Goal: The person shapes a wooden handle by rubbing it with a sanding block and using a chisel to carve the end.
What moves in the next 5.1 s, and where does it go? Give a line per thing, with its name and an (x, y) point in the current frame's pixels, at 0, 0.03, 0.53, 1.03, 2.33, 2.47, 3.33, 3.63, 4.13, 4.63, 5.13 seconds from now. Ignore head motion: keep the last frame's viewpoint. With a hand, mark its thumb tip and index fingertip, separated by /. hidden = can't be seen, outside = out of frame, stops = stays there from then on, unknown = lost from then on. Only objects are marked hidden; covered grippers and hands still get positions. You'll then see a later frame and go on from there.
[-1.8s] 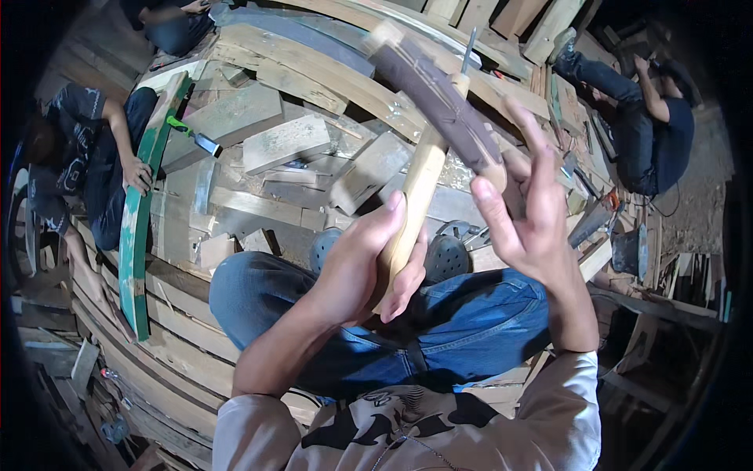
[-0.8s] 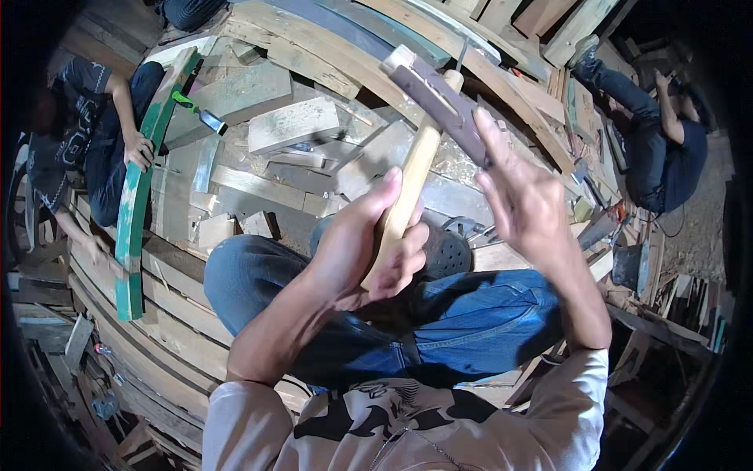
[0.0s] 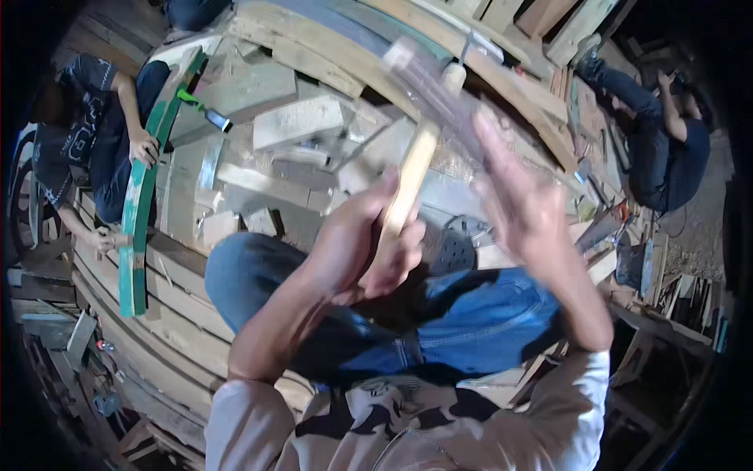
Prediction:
light wooden handle with metal blade: (412, 177) (405, 180) (408, 180) (412, 169) (415, 174) (409, 165) (425, 167) (404, 169) (401, 167) (423, 169) (420, 172)
sandpaper-wrapped wooden sanding block: (442, 104) (415, 142) (409, 144) (448, 95) (438, 94) (427, 101) (460, 79) (419, 133) (420, 113) (469, 81) (451, 85)
left hand: (379, 159)/(403, 218) (377, 158)/(402, 218) (384, 156)/(408, 215) (384, 155)/(406, 209) (402, 174)/(415, 203) (388, 160)/(411, 201) (398, 169)/(419, 211) (377, 158)/(410, 218) (379, 155)/(401, 213) (391, 164)/(411, 220) (393, 157)/(414, 218)
right hand: (467, 190)/(471, 128) (462, 209)/(460, 149) (465, 190)/(466, 127) (474, 179)/(466, 122) (475, 171)/(466, 110) (470, 176)/(464, 114) (484, 179)/(469, 120) (478, 193)/(477, 132) (480, 173)/(477, 117) (491, 171)/(489, 116) (482, 181)/(477, 123)

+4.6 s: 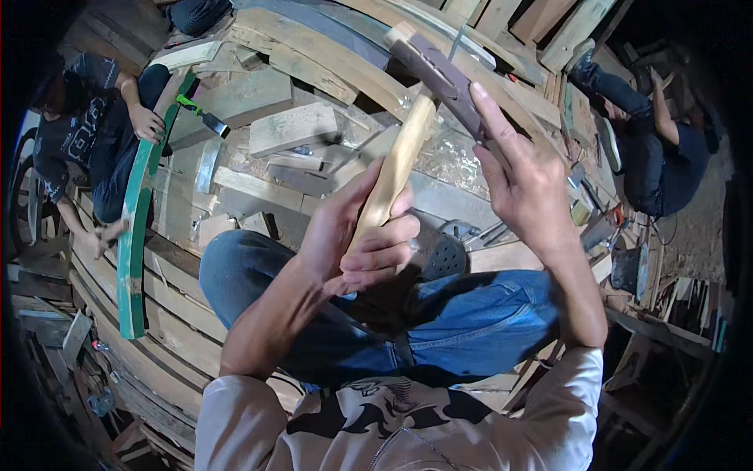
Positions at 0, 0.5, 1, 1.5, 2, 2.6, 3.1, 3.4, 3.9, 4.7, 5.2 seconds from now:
light wooden handle with metal blade: (399, 165) (397, 168) (394, 169) (393, 168) (394, 170) (386, 170) (386, 169) (387, 167) (392, 165) (399, 160) (412, 154)
sandpaper-wrapped wooden sanding block: (442, 80) (426, 86) (397, 126) (402, 117) (430, 88) (404, 107) (402, 113) (407, 103) (419, 96) (519, 85) (550, 82)
left hand: (370, 162)/(386, 212) (371, 155)/(392, 212) (375, 162)/(388, 222) (377, 161)/(395, 215) (376, 166)/(396, 207) (361, 155)/(389, 210) (360, 152)/(385, 207) (361, 156)/(387, 208) (361, 154)/(385, 207) (353, 163)/(396, 231) (356, 177)/(388, 242)
right hand: (470, 167)/(460, 112) (461, 177)/(450, 119) (468, 187)/(444, 127) (469, 173)/(447, 114) (465, 181)/(443, 123) (457, 175)/(438, 119) (457, 178)/(438, 122) (457, 179)/(437, 123) (469, 175)/(446, 116) (525, 141)/(547, 84) (543, 137)/(579, 92)

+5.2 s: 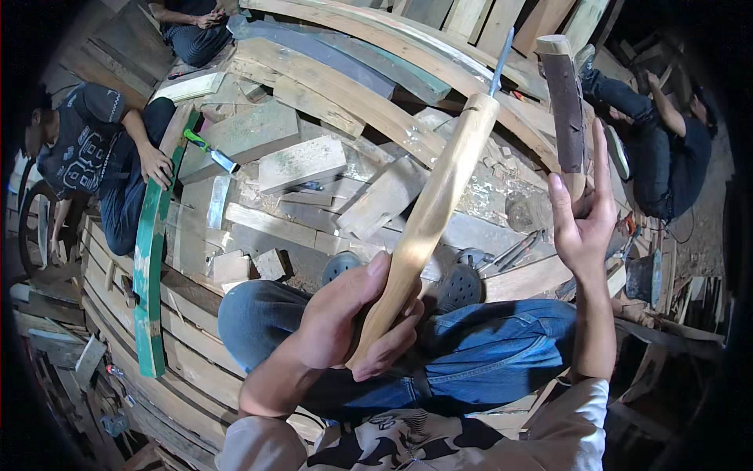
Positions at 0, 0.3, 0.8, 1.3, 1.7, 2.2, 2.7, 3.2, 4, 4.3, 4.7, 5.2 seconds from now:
light wooden handle with metal blade: (431, 218) (412, 213) (421, 222) (421, 224) (401, 215) (434, 233) (460, 203) (465, 174) (501, 233) (443, 210) (418, 190) (425, 187)
sandpaper-wrapped wooden sanding block: (567, 115) (567, 115) (562, 118) (558, 119) (536, 145) (500, 126) (514, 76) (534, 15) (609, 102) (519, 75) (475, 83) (482, 92)
left hand: (375, 246)/(408, 307) (373, 231)/(418, 286) (377, 245)/(419, 300) (368, 263)/(421, 310) (367, 241)/(410, 290) (415, 255)/(434, 294) (442, 225)/(460, 265) (446, 224)/(497, 254) (455, 268)/(502, 294) (394, 230)/(456, 282) (403, 218)/(433, 237) (404, 213)/(441, 254)
right hand: (561, 176)/(597, 124) (560, 174)/(599, 123) (555, 178)/(594, 126) (550, 181)/(586, 129) (536, 202)/(573, 139) (456, 242)/(561, 114) (477, 172)/(546, 77) (518, 119)/(558, 51) (531, 190)/(542, 172) (451, 194)/(462, 206) (434, 191)/(428, 198) (449, 201)/(447, 201)

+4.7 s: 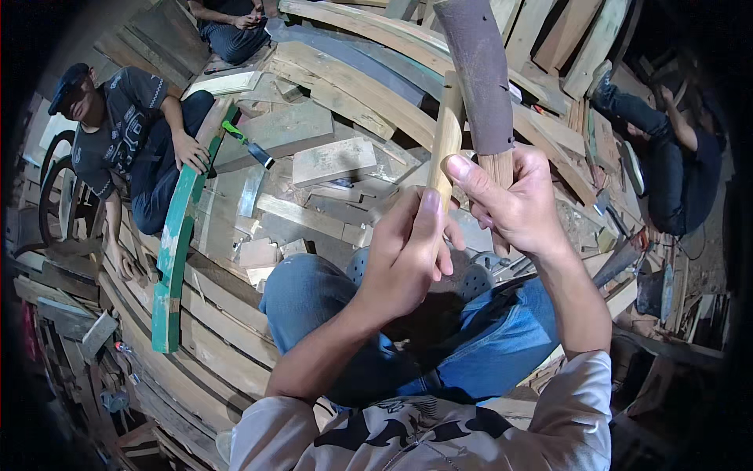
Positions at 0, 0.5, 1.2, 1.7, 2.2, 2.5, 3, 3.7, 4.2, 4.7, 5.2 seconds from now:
light wooden handle with metal blade: (442, 171) (448, 168) (368, 133) (417, 234) (434, 178) (446, 187) (443, 192) (433, 201) (442, 187) (432, 194) (437, 196)
sandpaper-wrapped wooden sanding block: (485, 88) (491, 95) (445, 131) (499, 175) (456, 148) (477, 138) (463, 142) (427, 177) (430, 189) (442, 150) (452, 148)
left hand: (430, 189)/(453, 213) (431, 185)/(459, 226) (383, 170)/(400, 157) (365, 185)/(424, 174) (404, 194)/(434, 221) (403, 205)/(437, 246) (412, 202)/(447, 249) (413, 205)/(435, 251) (413, 200)/(442, 237) (408, 200)/(428, 241) (403, 197)/(429, 243)
right hand: (455, 164)/(450, 174) (466, 173)/(465, 178) (440, 223)/(445, 175) (512, 196)/(502, 160) (485, 212)/(496, 165) (480, 218)/(504, 199) (469, 226)/(498, 206) (471, 215)/(495, 198) (469, 218)/(502, 194) (467, 214)/(499, 190) (481, 202)/(503, 183)

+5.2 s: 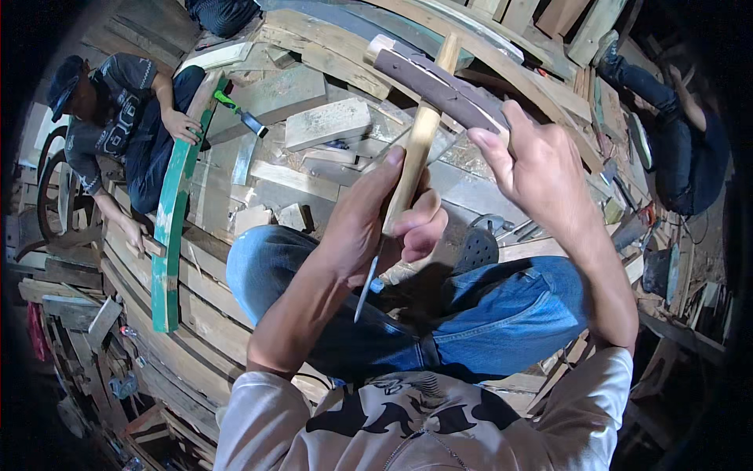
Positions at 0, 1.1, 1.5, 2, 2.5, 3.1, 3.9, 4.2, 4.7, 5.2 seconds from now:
light wooden handle with metal blade: (421, 137) (427, 151) (407, 162) (406, 168) (397, 178) (403, 172) (402, 170) (408, 156) (409, 162) (403, 164)
sandpaper-wrapped wooden sanding block: (440, 89) (436, 113) (417, 130) (407, 136) (397, 147) (414, 111) (398, 145) (406, 119) (417, 112) (409, 121)
left hand: (383, 139)/(414, 189) (401, 155)/(435, 191) (388, 154)/(421, 192) (387, 156)/(415, 204) (387, 148)/(420, 193) (385, 152)/(415, 196) (388, 157)/(415, 204) (390, 160)/(418, 189) (390, 151)/(423, 196) (379, 149)/(416, 192)
right hand: (474, 146)/(500, 129) (467, 165)/(495, 151) (453, 182)/(473, 152) (442, 181)/(472, 162) (437, 179)/(469, 155) (440, 170)/(473, 148) (438, 176)/(468, 151) (443, 153)/(477, 137) (447, 161)/(475, 137) (441, 172)/(473, 151)

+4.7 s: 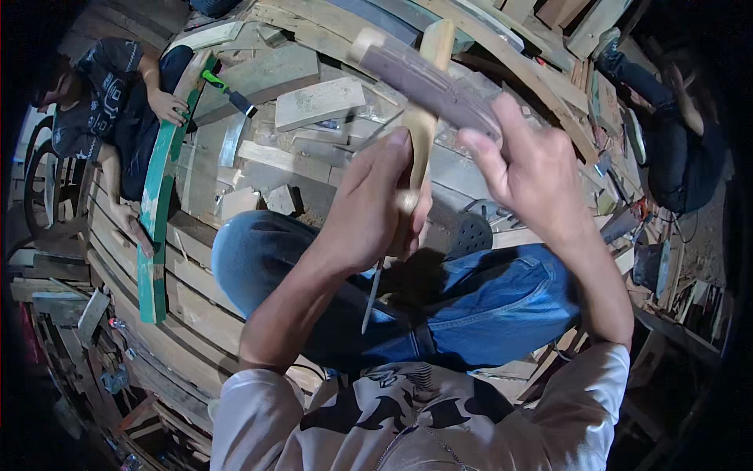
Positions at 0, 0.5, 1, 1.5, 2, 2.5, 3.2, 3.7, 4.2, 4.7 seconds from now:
light wooden handle with metal blade: (419, 139) (412, 141) (409, 139) (414, 137) (412, 132) (414, 135) (433, 137) (440, 138) (458, 135) (494, 147)
sandpaper-wrapped wooden sanding block: (428, 87) (420, 96) (419, 100) (437, 75) (500, 31) (483, 59) (508, 45) (519, 44) (523, 43) (537, 45)
left hand: (400, 127)/(431, 177) (386, 124)/(426, 172) (386, 125)/(418, 168) (391, 123)/(427, 169) (382, 114)/(432, 163) (389, 122)/(432, 166) (424, 133)/(445, 166) (430, 143)/(452, 169) (449, 138)/(467, 173) (477, 153)/(503, 208)
right hand: (459, 140)/(488, 118) (453, 151)/(486, 131) (451, 157)/(489, 134) (458, 142)/(494, 116) (514, 84)/(529, 80) (493, 116)/(521, 90) (488, 101)/(529, 79) (503, 98)/(538, 76) (504, 96)/(541, 77) (514, 94)/(547, 75)

